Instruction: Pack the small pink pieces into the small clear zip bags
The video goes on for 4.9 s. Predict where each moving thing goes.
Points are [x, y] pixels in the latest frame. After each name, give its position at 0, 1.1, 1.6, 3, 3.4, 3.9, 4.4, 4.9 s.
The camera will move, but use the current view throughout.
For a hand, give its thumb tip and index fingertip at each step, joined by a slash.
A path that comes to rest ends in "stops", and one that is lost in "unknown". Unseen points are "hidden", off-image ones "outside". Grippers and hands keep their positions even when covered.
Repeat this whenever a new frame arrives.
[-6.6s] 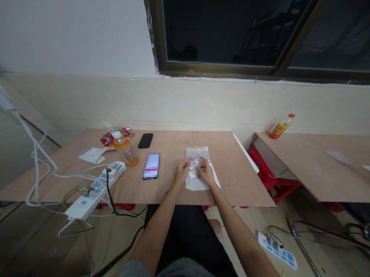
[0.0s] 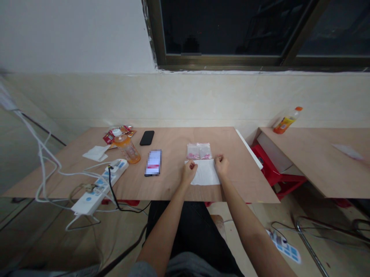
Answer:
small clear zip bag: [199, 152] [199, 152] [199, 152] [199, 152] [199, 152] [200, 151] [198, 164] [197, 168]
left hand: [196, 166]/[195, 169] [196, 166]/[195, 169] [196, 167]/[195, 169] [203, 165]/[202, 166] [210, 168]/[208, 160] [209, 164]/[210, 155] [194, 162]/[190, 159] [194, 167]/[191, 168]
right hand: [218, 159]/[217, 157] [218, 159]/[217, 157] [218, 159]/[217, 157] [218, 159]/[216, 157] [218, 159]/[216, 157] [218, 159]/[217, 157] [208, 163]/[204, 167] [201, 169]/[201, 174]

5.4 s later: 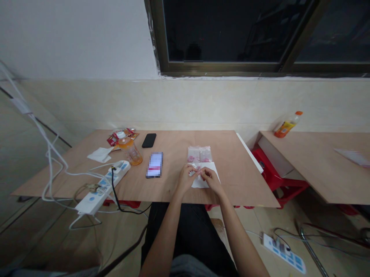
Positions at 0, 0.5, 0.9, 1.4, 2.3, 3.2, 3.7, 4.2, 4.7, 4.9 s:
small clear zip bag: [197, 169] [197, 171] [196, 170] [196, 171] [195, 168] [190, 164] [190, 166] [178, 162] [180, 173] [180, 175]
left hand: [199, 172]/[199, 173] [196, 171]/[198, 174] [197, 172]/[197, 173] [196, 173]/[197, 175] [190, 167]/[184, 162] [188, 167]/[185, 159] [186, 166]/[185, 159] [178, 167]/[173, 160] [185, 183]/[178, 175] [180, 181]/[174, 172]
right hand: [200, 172]/[201, 177] [200, 172]/[200, 177] [200, 173]/[197, 174] [199, 172]/[199, 176] [204, 170]/[205, 167] [197, 166]/[197, 171] [197, 165]/[199, 174] [202, 159]/[203, 168] [197, 168]/[199, 170] [198, 168]/[199, 170]

